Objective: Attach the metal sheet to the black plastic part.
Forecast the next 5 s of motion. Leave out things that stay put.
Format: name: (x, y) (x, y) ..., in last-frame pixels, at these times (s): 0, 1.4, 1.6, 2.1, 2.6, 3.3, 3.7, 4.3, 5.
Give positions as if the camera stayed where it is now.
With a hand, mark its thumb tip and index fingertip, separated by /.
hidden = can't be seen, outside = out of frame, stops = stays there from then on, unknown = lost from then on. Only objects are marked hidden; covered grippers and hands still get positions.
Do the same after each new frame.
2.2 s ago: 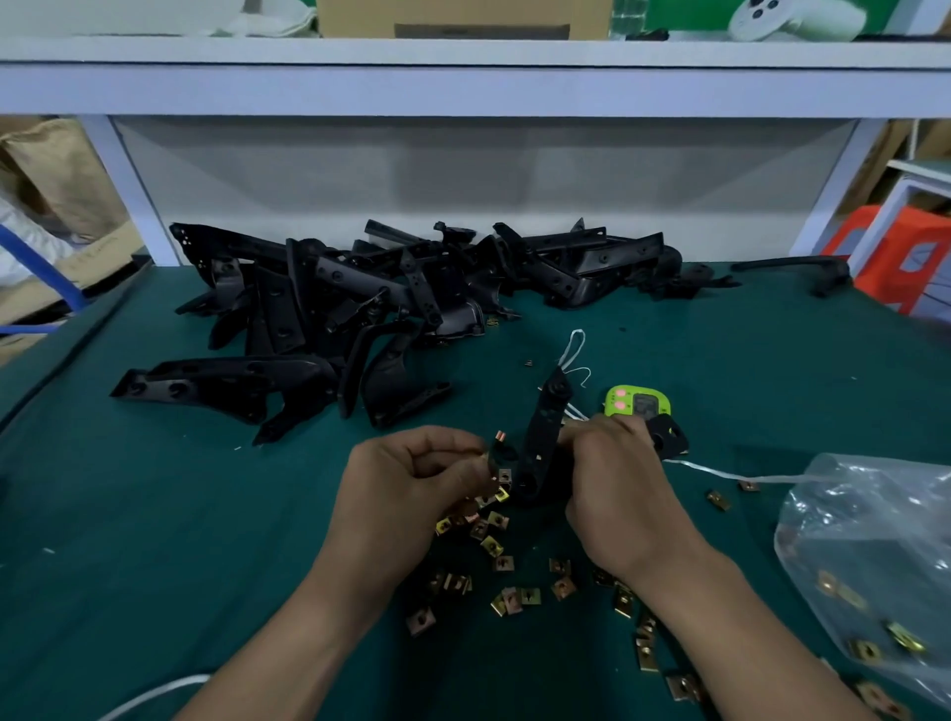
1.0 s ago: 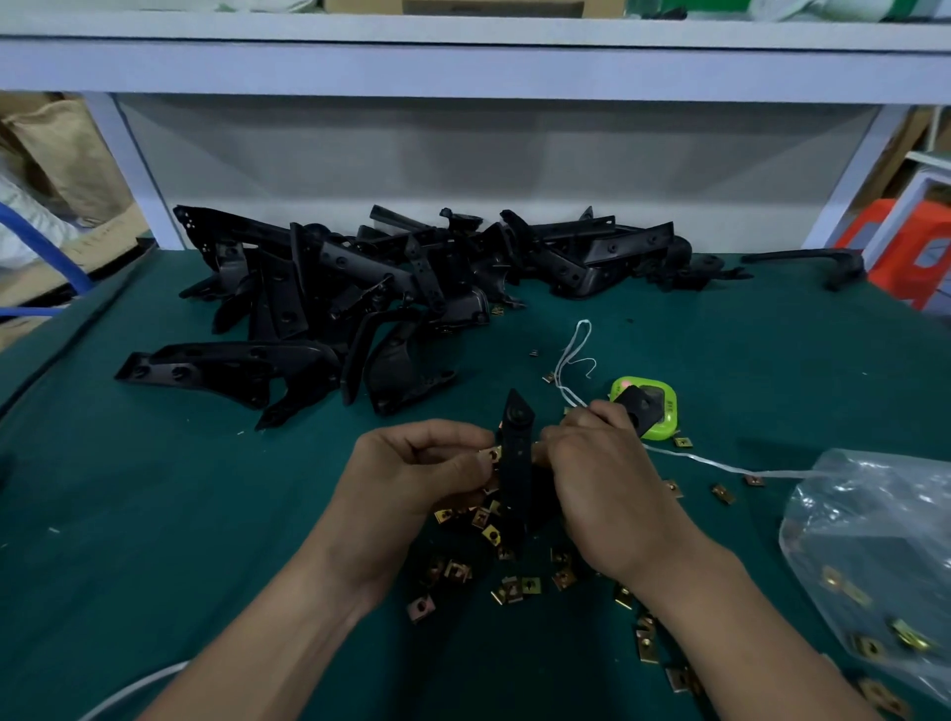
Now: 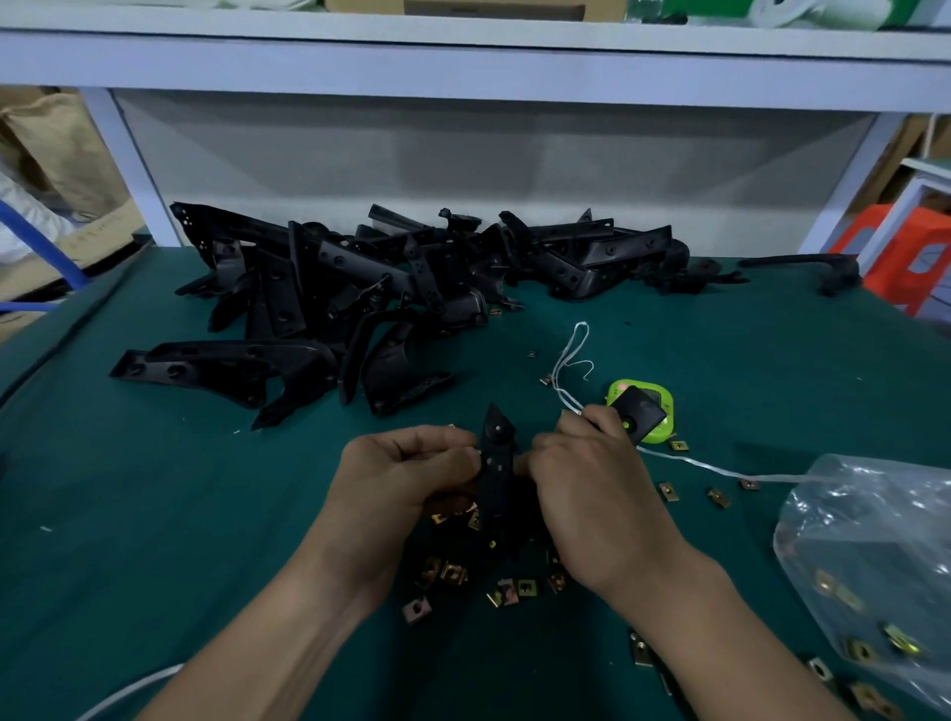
black plastic bracket: (508, 479) (525, 473) (563, 444) (562, 444) (557, 447) (553, 443) (549, 443) (540, 452) (534, 470)
brass metal clip: (478, 459) (509, 438) (558, 410) (558, 410) (551, 412) (552, 398) (550, 399) (534, 414) (525, 437)
brass metal clip: (501, 557) (501, 557) (501, 557) (501, 557) (501, 557) (504, 565) (454, 500) (487, 471) (502, 483)
left hand: (476, 461)/(475, 448) (506, 467)/(496, 402) (494, 500)/(517, 458) (509, 522)/(513, 517) (487, 499)/(524, 505) (494, 559)/(530, 545) (482, 503)/(499, 474) (481, 440)/(489, 485) (502, 461)/(493, 506)
right hand: (561, 502)/(540, 510) (565, 486)/(543, 490) (627, 478)/(576, 457) (624, 487)/(577, 459) (612, 482)/(564, 459) (605, 490)/(573, 480) (606, 488)/(569, 477) (582, 487)/(537, 455) (573, 495)/(547, 487)

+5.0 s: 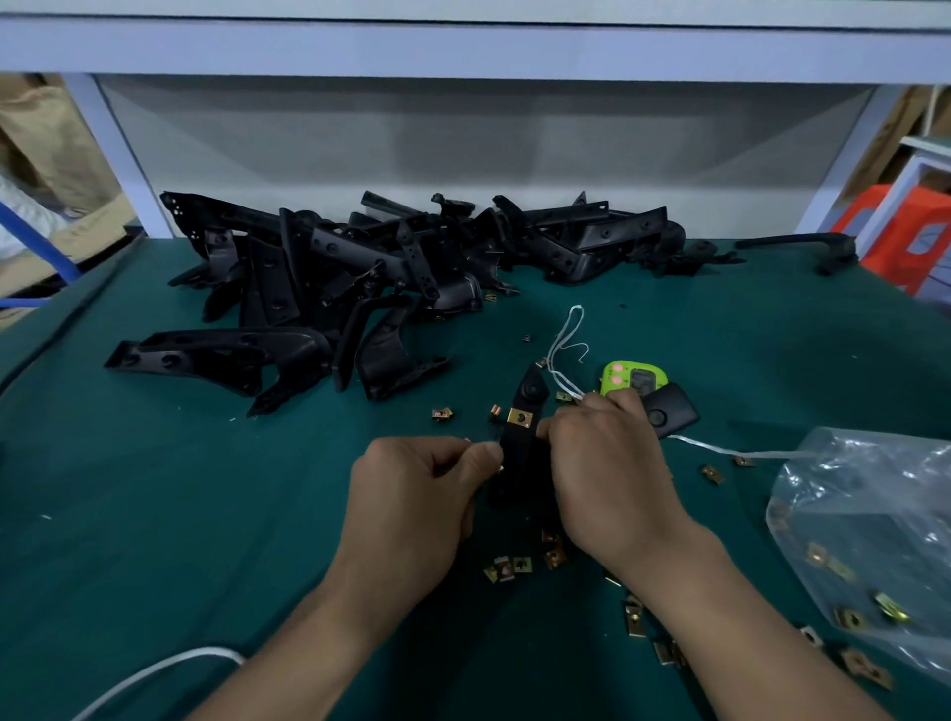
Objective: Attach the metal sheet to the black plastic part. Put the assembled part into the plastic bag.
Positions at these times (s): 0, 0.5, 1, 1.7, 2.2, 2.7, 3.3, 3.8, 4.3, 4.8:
black plastic bracket: (529, 450) (517, 456) (516, 445) (515, 442) (518, 424) (788, 442) outside hidden hidden hidden
black plastic bracket: (547, 251) (547, 251) (547, 251) (547, 251) (547, 251) (547, 251) (547, 251) (547, 251) (547, 251) (531, 238)
brass metal clip: (520, 418) (509, 421) (511, 405) (514, 404) (517, 385) hidden hidden hidden hidden hidden
brass metal clip: (496, 462) (484, 467) (486, 460) (488, 452) (484, 428) hidden hidden hidden hidden hidden
left hand: (496, 440)/(488, 485) (510, 458)/(486, 468) (491, 441)/(500, 433) (530, 474)/(514, 460) (505, 442)/(518, 428) (794, 352)/(791, 340) outside (875, 295)/(831, 354) (488, 343)/(493, 338) (494, 421)/(499, 412)
right hand: (568, 475)/(542, 467) (556, 485)/(535, 474) (561, 476)/(539, 470) (546, 477)/(529, 462) (578, 460)/(537, 438) (887, 536)/(846, 462) outside (871, 401)/(838, 366) (577, 313)/(597, 265) (531, 273)/(546, 254)

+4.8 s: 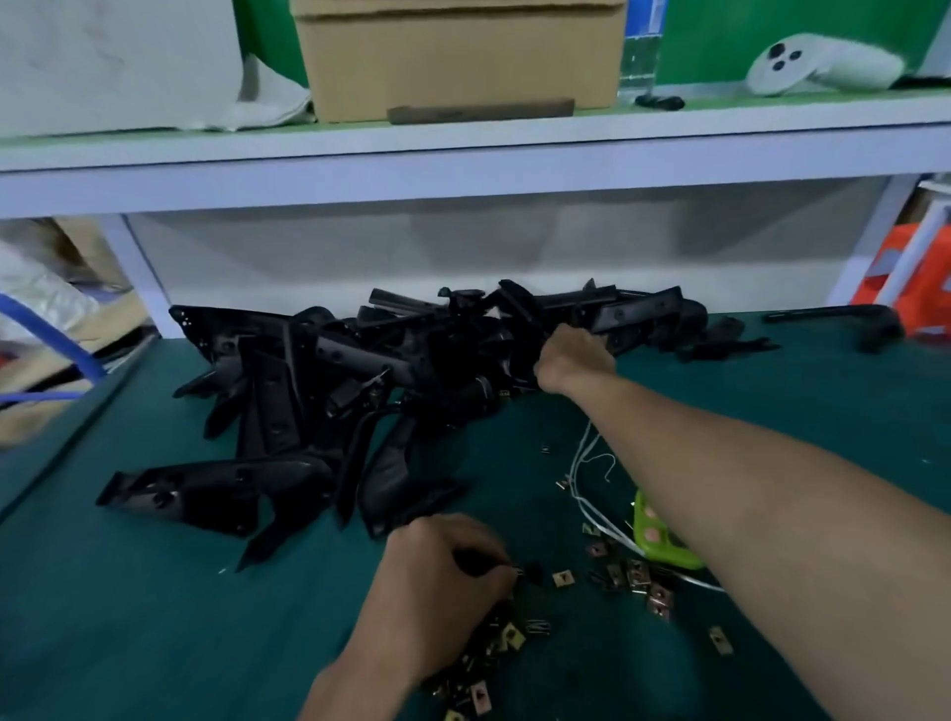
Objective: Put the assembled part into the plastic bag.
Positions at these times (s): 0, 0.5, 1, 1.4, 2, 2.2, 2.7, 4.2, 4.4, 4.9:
black plastic bracket: (544, 330) (570, 361) (657, 538) (615, 548) (607, 573) (599, 578) (585, 587) stops
brass metal clip: hidden hidden hidden hidden (492, 623) (508, 613) (522, 580) (537, 593) (537, 590) (536, 582)
left hand: (513, 571)/(518, 563) (473, 513)/(488, 529) (508, 614)/(508, 568) (481, 571)/(491, 585) (522, 634)/(524, 626) (506, 580)/(517, 589) (508, 581)/(517, 572) (520, 597)/(545, 598) (545, 623)/(550, 599) (526, 592)/(543, 596)
right hand: (547, 368)/(561, 346) (571, 395)/(592, 413) (604, 594)/(630, 590) (627, 594)/(637, 577) (623, 599)/(619, 616) (628, 609)/(614, 603) (595, 616)/(588, 588) (622, 608)/(601, 564) (624, 612)/(599, 574) (635, 606)/(611, 569)

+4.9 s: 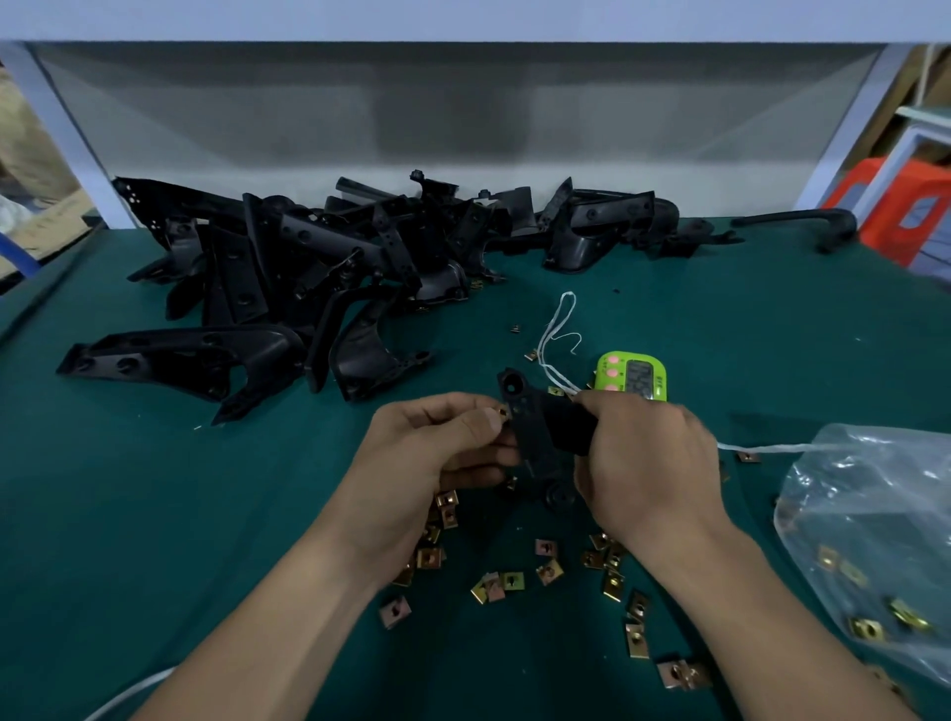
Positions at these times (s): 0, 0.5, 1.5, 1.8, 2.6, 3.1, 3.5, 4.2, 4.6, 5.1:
black plastic bracket: (554, 433) (556, 432) (538, 443) (566, 418) (577, 419) (575, 424) (572, 424) (565, 427) (561, 430) (547, 443)
brass metal clip: (504, 412) (503, 421) (526, 401) (531, 396) (545, 388) (542, 390) (539, 393) (530, 406) (519, 408) (500, 431)
copper-colored metal clip: (493, 587) (493, 587) (493, 587) (493, 587) (506, 509) (514, 463) (506, 430) (526, 464) stops
left hand: (494, 418)/(509, 424) (492, 417)/(504, 435) (500, 413)/(480, 459) (517, 445)/(517, 474) (548, 526)/(557, 529) (517, 457)/(528, 459) (504, 449)/(523, 409) (525, 491)/(529, 460) (534, 498)/(540, 489) (552, 500)/(544, 493)
right hand: (592, 445)/(573, 416) (623, 441)/(592, 426) (601, 480)/(571, 459) (623, 430)/(600, 411) (622, 438)/(601, 403) (609, 445)/(591, 411) (611, 446)/(588, 410) (626, 432)/(601, 409) (643, 445)/(604, 438) (615, 449)/(580, 442)

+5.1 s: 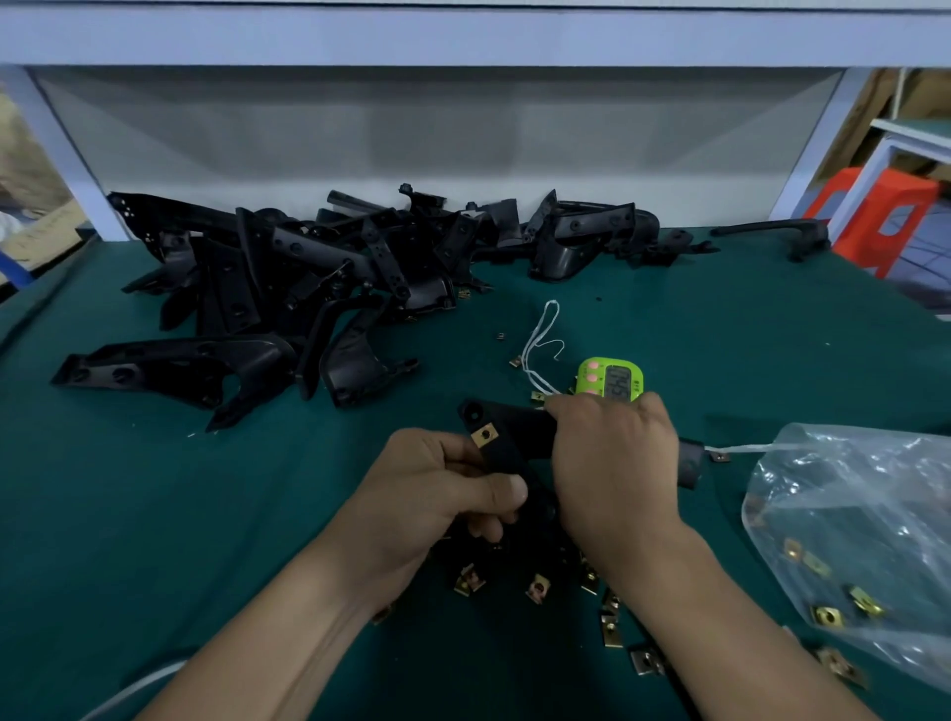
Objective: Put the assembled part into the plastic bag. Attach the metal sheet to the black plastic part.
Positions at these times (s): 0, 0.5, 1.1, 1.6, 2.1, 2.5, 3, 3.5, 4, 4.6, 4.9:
black plastic bracket: (529, 444) (541, 433) (533, 429) (582, 357) outside outside hidden hidden hidden hidden hidden
black plastic bracket: hidden hidden hidden hidden hidden hidden hidden (440, 265) (407, 285) (507, 308) (551, 391)
brass metal clip: (484, 434) (505, 401) (494, 402) (535, 305) outside hidden hidden hidden hidden hidden hidden
left hand: (531, 498)/(523, 491) (511, 459)/(520, 410) (512, 464)/(511, 393) (558, 351)/(567, 308) outside outside (890, 307)/(921, 317) (368, 362)/(382, 357) (421, 448)/(436, 447) (412, 397)/(412, 357) (411, 396)/(421, 377)
right hand: (593, 450)/(561, 443) (585, 444)/(555, 421) (579, 441)/(554, 422) (556, 424)/(588, 394) outside outside (893, 349)/(863, 355) (509, 310)/(508, 274) (422, 296)/(440, 274) (563, 302)/(544, 276) (584, 372)/(575, 357)

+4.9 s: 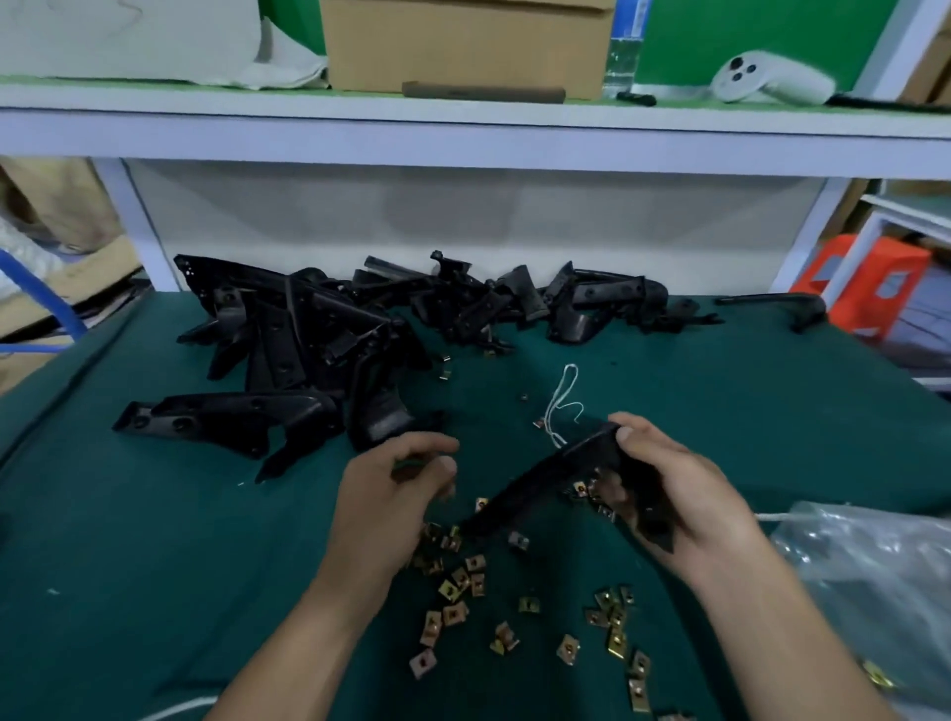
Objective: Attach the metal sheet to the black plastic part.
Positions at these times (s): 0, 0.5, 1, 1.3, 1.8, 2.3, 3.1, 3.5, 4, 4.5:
black plastic bracket: (580, 461) (527, 459) (483, 497) (491, 495) (544, 435) (528, 560) (528, 560) (528, 560) (528, 560) (538, 529)
brass metal clip: hidden (442, 465) (444, 466) (445, 467) (457, 469) (485, 481) (489, 507) (476, 483) (461, 463) (473, 474)
small black clip: hidden hidden hidden hidden hidden (491, 476) (495, 494) (508, 487) hidden hidden
left hand: (449, 458)/(461, 441) (450, 469)/(469, 446) (452, 466)/(484, 461) (451, 466)/(459, 454) (468, 469)/(462, 470) (495, 492)/(499, 493) (489, 500)/(490, 517) (467, 473)/(475, 497) (453, 456)/(465, 467) (467, 468)/(480, 463)
right hand: (608, 441)/(599, 427) (615, 421)/(571, 437) (537, 451)/(495, 460) (518, 501)/(502, 474) (542, 438)/(537, 420) (500, 486)/(479, 468) (499, 504)/(499, 497) (515, 499)/(515, 474) (563, 475)/(548, 445) (540, 534)/(555, 502)

